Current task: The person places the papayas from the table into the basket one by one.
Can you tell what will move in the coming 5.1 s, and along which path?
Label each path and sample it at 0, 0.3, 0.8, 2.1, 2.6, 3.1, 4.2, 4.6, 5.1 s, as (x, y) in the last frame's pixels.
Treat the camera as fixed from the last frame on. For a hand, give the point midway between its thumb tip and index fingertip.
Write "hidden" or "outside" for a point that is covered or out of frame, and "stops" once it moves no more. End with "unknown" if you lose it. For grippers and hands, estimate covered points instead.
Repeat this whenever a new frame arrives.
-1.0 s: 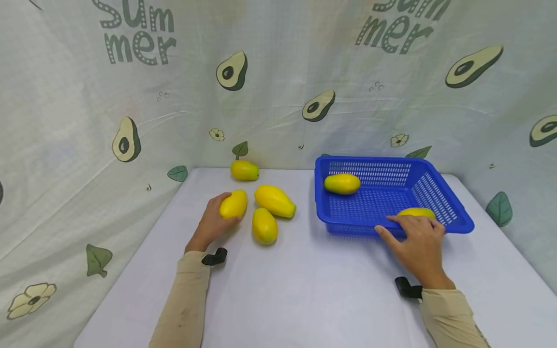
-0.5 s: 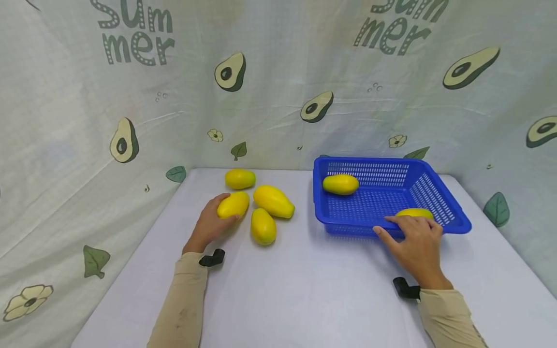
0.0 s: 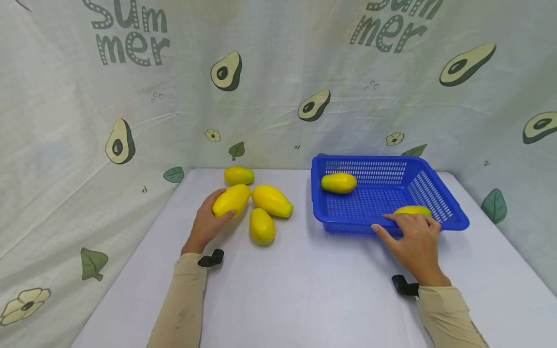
large yellow papaya: (231, 201) (228, 199) (228, 199) (231, 194) (234, 190) (240, 184) (263, 179) (270, 177) (282, 174)
left hand: (229, 200) (225, 198) (225, 196) (228, 193) (228, 187) (236, 183) (261, 179) (268, 177) (279, 173)

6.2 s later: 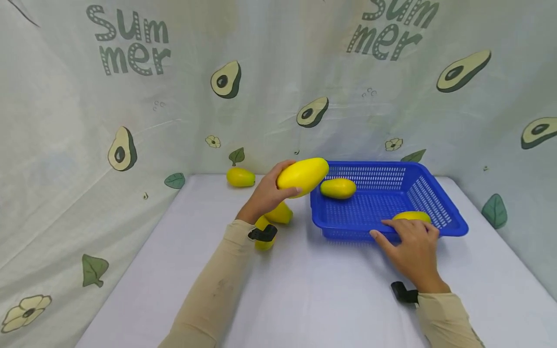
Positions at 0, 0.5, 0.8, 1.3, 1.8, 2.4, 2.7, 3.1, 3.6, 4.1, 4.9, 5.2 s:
large yellow papaya: (302, 177) (316, 178) (325, 177) (337, 174) (349, 182) (360, 185) (358, 189) (360, 192) (369, 189) (375, 189) (361, 213) (361, 213)
left hand: (300, 175) (315, 172) (323, 173) (340, 169) (352, 178) (360, 181) (359, 184) (362, 186) (372, 184) (377, 183) (373, 173) (353, 168)

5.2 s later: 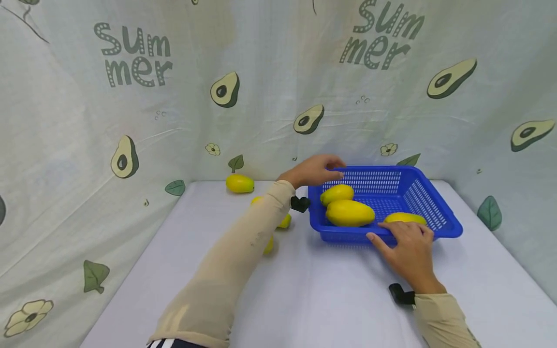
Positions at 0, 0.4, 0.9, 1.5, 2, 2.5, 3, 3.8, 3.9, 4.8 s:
left hand: (348, 172) (313, 174) (277, 180) (246, 180) (242, 180) (247, 182) (238, 186) (231, 184) (230, 183) (236, 177)

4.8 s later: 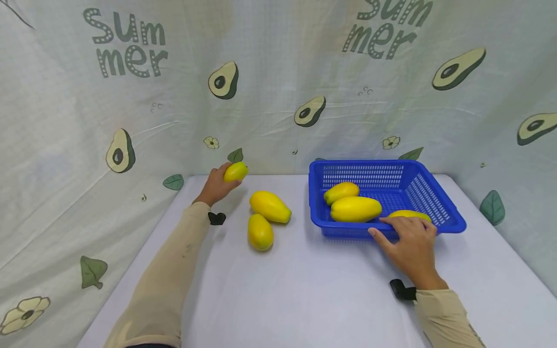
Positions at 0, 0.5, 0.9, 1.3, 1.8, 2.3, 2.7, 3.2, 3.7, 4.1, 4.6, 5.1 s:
yellow papaya with green tip: (235, 173) (244, 171) (251, 169) (257, 166) (271, 160) (289, 155) (302, 153) (317, 154) (335, 155) (344, 156) (354, 155) (361, 162)
left hand: (235, 172) (243, 170) (250, 166) (259, 163) (274, 156) (291, 150) (306, 148) (323, 148) (342, 149) (348, 152) (359, 152) (364, 159)

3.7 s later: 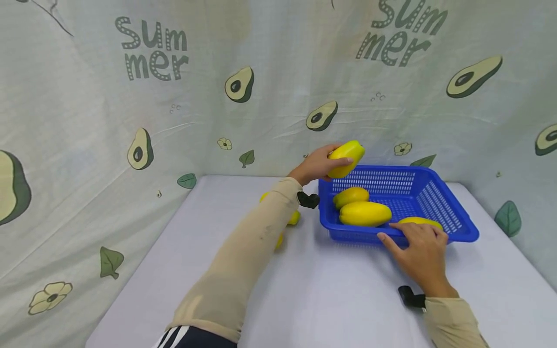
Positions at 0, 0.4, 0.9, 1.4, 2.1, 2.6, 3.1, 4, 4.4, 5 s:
yellow papaya with green tip: (346, 159) (354, 160) (364, 159) (371, 166) (374, 174) (380, 174) (404, 178) (391, 202) stops
left hand: (352, 153) (359, 156) (370, 157) (375, 163) (377, 172) (385, 173) (407, 174) (364, 165) (335, 166) (309, 179)

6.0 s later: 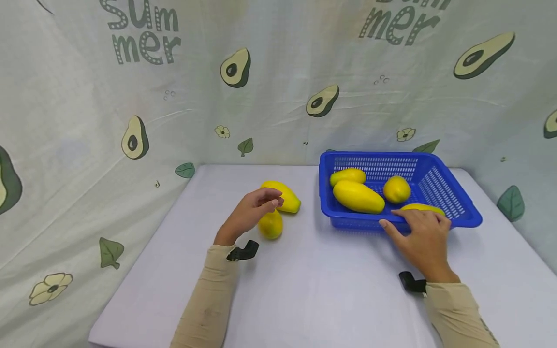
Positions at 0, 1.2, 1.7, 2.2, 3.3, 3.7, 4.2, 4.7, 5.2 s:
yellow papaya: (270, 222) (269, 221) (267, 224) (267, 223) (258, 214) (265, 209) (273, 198) (275, 191) (277, 176)
left hand: (279, 200) (268, 214) (264, 216) (266, 218) (259, 209) (264, 199) (274, 185) (276, 178) (278, 170)

